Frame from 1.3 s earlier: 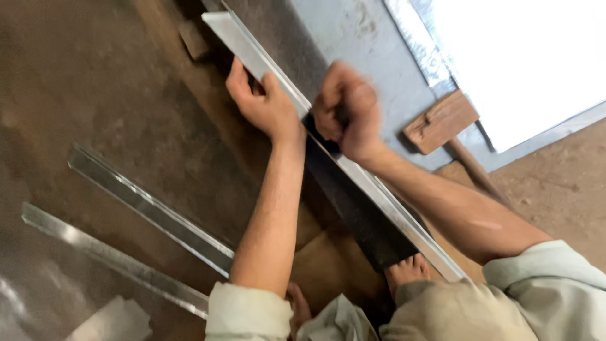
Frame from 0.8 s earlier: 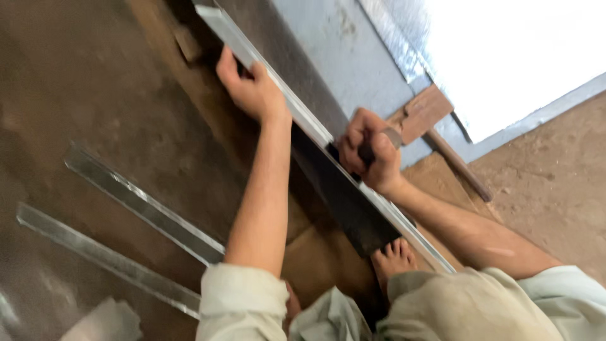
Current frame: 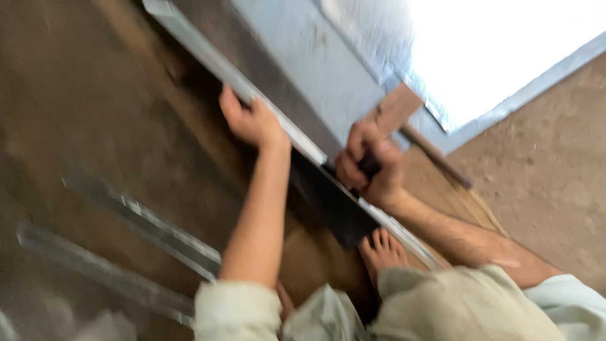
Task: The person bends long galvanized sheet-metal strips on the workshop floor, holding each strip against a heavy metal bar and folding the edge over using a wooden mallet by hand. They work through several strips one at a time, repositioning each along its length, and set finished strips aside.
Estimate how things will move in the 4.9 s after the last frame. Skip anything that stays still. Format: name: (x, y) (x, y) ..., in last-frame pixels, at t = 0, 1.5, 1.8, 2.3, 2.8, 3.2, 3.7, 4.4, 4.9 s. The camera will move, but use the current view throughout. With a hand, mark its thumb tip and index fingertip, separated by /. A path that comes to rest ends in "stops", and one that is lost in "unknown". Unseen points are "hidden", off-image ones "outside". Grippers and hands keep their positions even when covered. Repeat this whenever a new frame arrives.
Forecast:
long galvanized metal strip: (298, 140) (293, 175) (298, 177) (331, 155) (337, 152) (329, 150) stops
wooden mallet: (398, 116) (398, 116) (398, 116) (399, 115) (381, 117) (351, 46) (224, 1) (265, 39) (310, 102)
wide-blade steel chisel: (358, 170) (491, 198) stops
thin metal wire rod: hidden hidden hidden (338, 145) (339, 136) (334, 132) (331, 133) (331, 132) (336, 139)
left hand: (255, 91)/(231, 76) (199, 95)/(144, 107) (193, 90)/(153, 90) (251, 77)/(223, 59) (276, 86)/(229, 48) (281, 100)/(231, 34) (281, 109)/(232, 38) (281, 107)/(230, 38) (275, 100)/(226, 33)
right hand: (384, 143)/(361, 158) (442, 241)/(452, 247) (457, 257)/(467, 264) (445, 160)/(455, 148) (392, 166)/(408, 153) (398, 102)/(403, 91) (283, 61)/(278, 38) (326, 104)/(319, 74) (373, 154)/(366, 126)

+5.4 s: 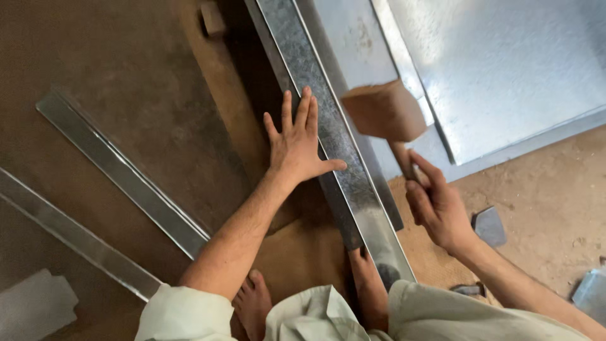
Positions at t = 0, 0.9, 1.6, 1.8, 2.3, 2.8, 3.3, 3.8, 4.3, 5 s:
long galvanized metal strip: (336, 137) (311, 129) (293, 98) (293, 95) (306, 95) (334, 102) (355, 102) (347, 102) (336, 161) (318, 176)
wooden mallet: (388, 118) (347, 110) (384, 168) (382, 180) (433, 170) stops
thin metal wire rod: (352, 134) (327, 123) (332, 132) (332, 131) (342, 142) hidden hidden hidden (348, 147) (326, 146)
left hand: (343, 172)/(309, 100) (305, 141)/(299, 132) (278, 82)/(273, 72) (274, 76)/(267, 67) (322, 100)/(299, 85) (394, 176)/(352, 135) (399, 184)/(363, 135) (390, 179)/(356, 138) (270, 121)/(226, 116) (227, 40)/(222, 52)
right hand: (410, 183)/(412, 147) (384, 174)/(379, 140) (415, 223)/(413, 186) (418, 239)/(417, 207) (418, 258)/(426, 219) (391, 236)/(389, 232) (391, 236)/(389, 233) (388, 238)/(386, 231) (360, 261)/(360, 237) (357, 269)/(359, 245)

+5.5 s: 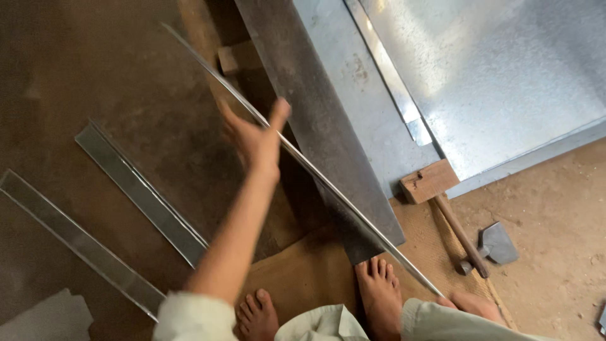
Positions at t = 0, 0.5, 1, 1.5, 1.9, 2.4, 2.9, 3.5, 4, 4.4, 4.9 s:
long galvanized metal strip: (303, 161) (125, 63) outside (93, 259) stops
shorter galvanized metal strip: (144, 197) (144, 197) (144, 197) (144, 197) (126, 209) (149, 166) (298, 130) (293, 124) (293, 127) stops
wooden mallet: (433, 188) (433, 188) (433, 188) (433, 188) (433, 188) (433, 188) (433, 188) (433, 188) (401, 173) (377, 175) (385, 203)
thin metal wire rod: (308, 166) (314, 165) hidden hidden hidden (365, 83) (322, 102) (334, 148) (330, 154) (329, 156) (335, 162)
left hand: (287, 105)/(220, 99) (118, 9)/(75, 21) outside (134, 248)/(101, 250) (168, 208)/(159, 201) (172, 147)/(164, 137) (309, 145)/(295, 131) (340, 139)/(313, 119) (325, 127)/(301, 104) stops
right hand: (376, 277)/(371, 252) (327, 182)/(344, 179) (363, 243)/(364, 247) (364, 241)/(358, 241) (361, 245)/(356, 244) (429, 227)/(431, 207) (407, 246)/(404, 229) (450, 233)/(465, 223) (439, 245)/(434, 220) (417, 241)/(412, 208) (432, 270)/(427, 236)

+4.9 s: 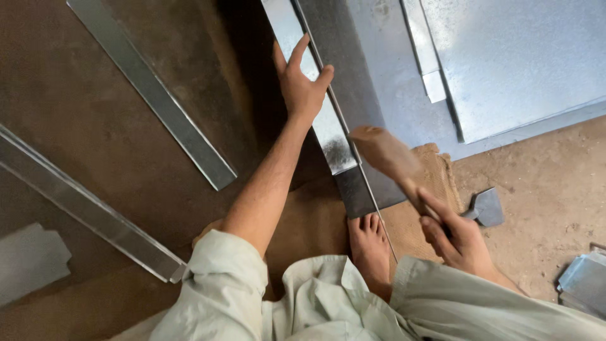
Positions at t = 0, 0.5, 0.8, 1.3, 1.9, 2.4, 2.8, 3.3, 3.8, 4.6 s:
shorter galvanized metal strip: (305, 66) (304, 65) (309, 69) (308, 68) (310, 72) (313, 71) (323, 101) (331, 121) (335, 127) (335, 128)
wooden mallet: (388, 159) (367, 144) (384, 159) (390, 132) (420, 153) (384, 155) (392, 63) outside outside outside
thin metal wire rod: (339, 112) (336, 112) (340, 116) (339, 116) (339, 118) (342, 118) (330, 77) (339, 96) stops
left hand: (331, 68)/(307, 37) (329, 70)/(305, 37) (329, 71)/(305, 37) (330, 71)/(307, 38) (331, 71)/(306, 37) (338, 77)/(315, 46) (336, 56)/(313, 40) (347, 85)/(321, 57) (350, 95)/(329, 63) (350, 94)/(329, 62)
right hand: (425, 228)/(425, 196) (413, 214)/(412, 181) (421, 221)/(420, 188) (417, 215)/(419, 184) (428, 222)/(438, 192) (419, 219)/(421, 188) (416, 140)/(416, 109) (379, 17)/outside (362, 36)/(360, 1) (387, 86)/(387, 55)

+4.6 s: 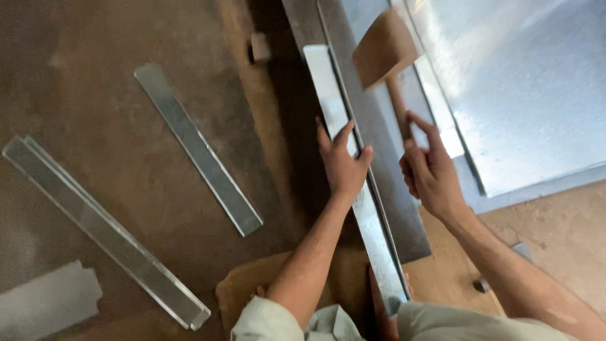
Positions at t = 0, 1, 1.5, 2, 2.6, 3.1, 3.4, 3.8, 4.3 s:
shorter galvanized metal strip: (357, 180) (357, 183) (355, 178) (356, 170) (356, 179) (361, 190) (363, 192) (350, 152) (352, 157)
wooden mallet: (387, 55) (345, 36) (371, 80) (388, 67) (407, 101) (390, 70) (384, 62) (449, 56) (392, 143)
thin metal wire rod: (363, 152) (362, 154) (363, 159) (365, 150) (365, 160) (371, 168) (373, 170) (362, 142) (372, 169)
left hand: (371, 149)/(351, 121) (369, 150)/(349, 124) (392, 206)/(363, 171) (383, 202)/(365, 170) (389, 217)/(368, 185) (394, 233)/(375, 199) (396, 240)/(376, 206) (392, 213)/(366, 176) (397, 226)/(376, 191)
right hand: (406, 146)/(406, 119) (376, 104)/(377, 77) (402, 147)/(404, 116) (409, 163)/(412, 133) (418, 190)/(426, 158) (407, 162)/(410, 134) (397, 147)/(405, 117) (444, 174)/(457, 137) (436, 229)/(431, 199)

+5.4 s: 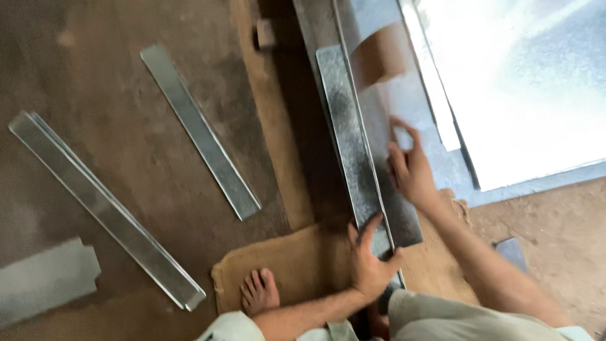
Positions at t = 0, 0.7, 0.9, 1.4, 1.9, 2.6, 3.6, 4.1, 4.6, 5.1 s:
shorter galvanized metal strip: (358, 170) (357, 166) (332, 87) (336, 93) (345, 86) (349, 91) (347, 89) (353, 92) (362, 88) (358, 81)
wooden mallet: (380, 62) (365, 50) (392, 83) (364, 81) (413, 109) (396, 108) (394, 21) (439, 71) (416, 123) (433, 64)
thin metal wire rod: (367, 147) (365, 151) (354, 122) (357, 128) (366, 134) (367, 135) (366, 129) (376, 133) (388, 149) (381, 132)
left hand: (399, 253)/(380, 215) (394, 224)/(375, 191) (375, 165)/(355, 135) (390, 204)/(342, 166) (394, 199)/(346, 157) (397, 202)/(350, 157) (397, 203)/(348, 155) (403, 199)/(352, 148) (405, 189)/(362, 138) (381, 187)/(355, 127)
right hand: (398, 145)/(405, 120) (387, 126)/(390, 101) (408, 160)/(415, 127) (397, 160)/(395, 133) (427, 190)/(440, 159) (417, 207)/(422, 177) (403, 99)/(417, 67) (438, 173)/(449, 145) (440, 211)/(441, 183) (434, 161)/(440, 133)

